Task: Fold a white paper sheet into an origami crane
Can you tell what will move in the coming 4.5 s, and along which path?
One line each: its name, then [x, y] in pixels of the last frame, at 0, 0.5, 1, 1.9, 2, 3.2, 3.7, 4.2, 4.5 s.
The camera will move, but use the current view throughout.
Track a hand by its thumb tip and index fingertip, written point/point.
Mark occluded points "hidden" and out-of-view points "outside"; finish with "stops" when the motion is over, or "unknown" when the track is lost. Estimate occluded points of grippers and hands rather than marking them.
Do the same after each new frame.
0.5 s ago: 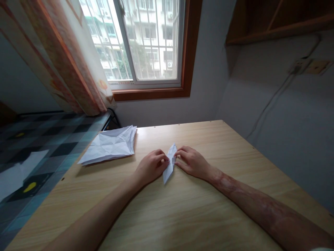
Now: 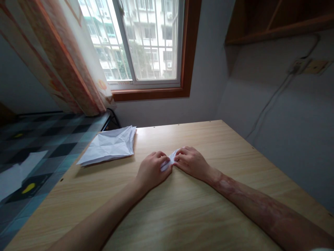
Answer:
white folded paper crane: [171, 161] [173, 159] [172, 154] [174, 154] [175, 154] [175, 156] stops
left hand: [172, 165]/[170, 164] [170, 164]/[173, 159] [166, 157]/[167, 159] [173, 158]/[173, 160] [173, 158]/[172, 160] [175, 159]/[173, 160] [174, 159]/[172, 157] [173, 158]/[171, 154] [175, 159]/[172, 155]
right hand: [174, 163]/[175, 163] [176, 160]/[174, 160] [177, 154]/[183, 144] [174, 156]/[179, 151] [174, 156]/[179, 150] [174, 158]/[172, 155] [173, 159]/[172, 156] stops

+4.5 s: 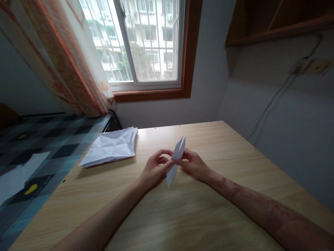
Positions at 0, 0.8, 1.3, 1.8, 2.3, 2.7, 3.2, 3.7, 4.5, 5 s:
left hand: [177, 161]/[174, 156] [177, 162]/[175, 163] [175, 160]/[169, 157] [174, 159]/[172, 156] [171, 155]/[169, 156] [171, 154]/[170, 158] [174, 157]/[176, 163] [174, 157]/[174, 165] [170, 154]/[172, 166] [176, 163]/[175, 157]
right hand: [174, 161]/[173, 158] [175, 163]/[175, 159] [177, 159]/[178, 153] [176, 160]/[178, 153] [175, 166]/[174, 154] [174, 168]/[170, 163] [176, 158]/[179, 159] [176, 160]/[179, 152] [174, 165]/[172, 157] [178, 157]/[179, 161]

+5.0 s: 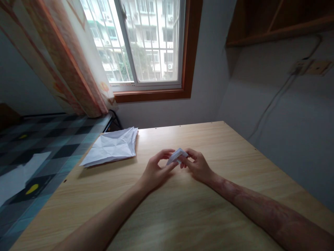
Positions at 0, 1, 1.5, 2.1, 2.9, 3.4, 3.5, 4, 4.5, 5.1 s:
white folded paper crane: [177, 155] [175, 153] [174, 159] [174, 161] [177, 165] [178, 160] [177, 159] [177, 159] [176, 157] [176, 155]
left hand: [177, 163]/[176, 156] [175, 158]/[172, 155] [174, 157]/[174, 162] [174, 156]/[173, 165] [180, 168]/[179, 170] [177, 163]/[174, 165] [177, 162]/[173, 164] [177, 162]/[173, 164] [175, 158]/[172, 162] [173, 157]/[171, 162]
right hand: [179, 157]/[179, 160] [177, 158]/[182, 159] [179, 156]/[178, 150] [180, 159]/[179, 153] [181, 158]/[181, 154] [183, 153]/[186, 153] [182, 153]/[185, 153] [182, 152]/[183, 150] [183, 152]/[186, 160] [186, 149]/[190, 163]

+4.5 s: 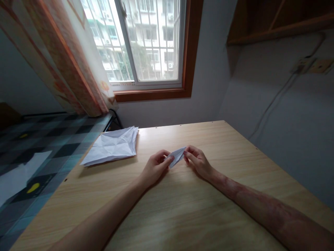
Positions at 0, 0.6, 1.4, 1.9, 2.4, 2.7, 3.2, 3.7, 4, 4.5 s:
white folded paper crane: [176, 156] [176, 155] [179, 154] [178, 156] [177, 155] [177, 155] [179, 163] [177, 161] stops
left hand: [175, 158]/[172, 162] [174, 156]/[172, 161] [176, 157]/[176, 157] [176, 159]/[174, 159] [174, 157]/[174, 152] [176, 160]/[175, 153] [177, 163]/[181, 164] [177, 164]/[179, 160] [175, 160]/[176, 157] [174, 157]/[177, 156]
right hand: [183, 152]/[187, 159] [187, 148]/[190, 162] [178, 157]/[180, 158] [179, 157]/[182, 159] [179, 158]/[180, 160] [178, 158]/[180, 160] [183, 153]/[183, 165] [177, 160]/[179, 158] stops

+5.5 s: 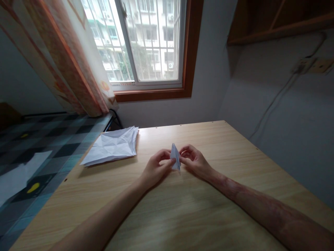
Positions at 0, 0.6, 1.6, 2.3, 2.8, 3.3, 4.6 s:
left hand: [176, 160]/[175, 161] [176, 159]/[174, 159] [177, 163]/[176, 160] [178, 164]/[175, 155] [176, 161]/[171, 153] [177, 161]/[173, 155] [177, 162]/[172, 159]
right hand: [178, 158]/[181, 154] [177, 159]/[175, 156] [182, 152]/[181, 155] [178, 161]/[177, 162] [176, 164]/[173, 165] [177, 160]/[178, 159] [180, 156]/[181, 157]

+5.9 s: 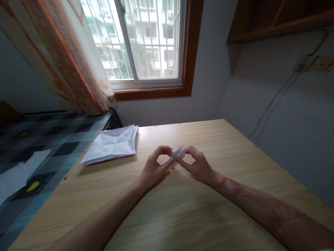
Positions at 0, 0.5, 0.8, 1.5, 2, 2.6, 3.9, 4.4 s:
white folded paper crane: [176, 156] [174, 157] [175, 161] [176, 164] [175, 162] stops
left hand: [176, 158]/[174, 155] [176, 159]/[175, 160] [177, 161]/[175, 163] stops
right hand: [178, 159]/[179, 158] [179, 159]/[177, 153] [183, 154]/[182, 148] [184, 152]/[186, 151] [183, 150]/[187, 151] [184, 150]/[186, 152] [183, 150]/[185, 155] [183, 150]/[187, 159]

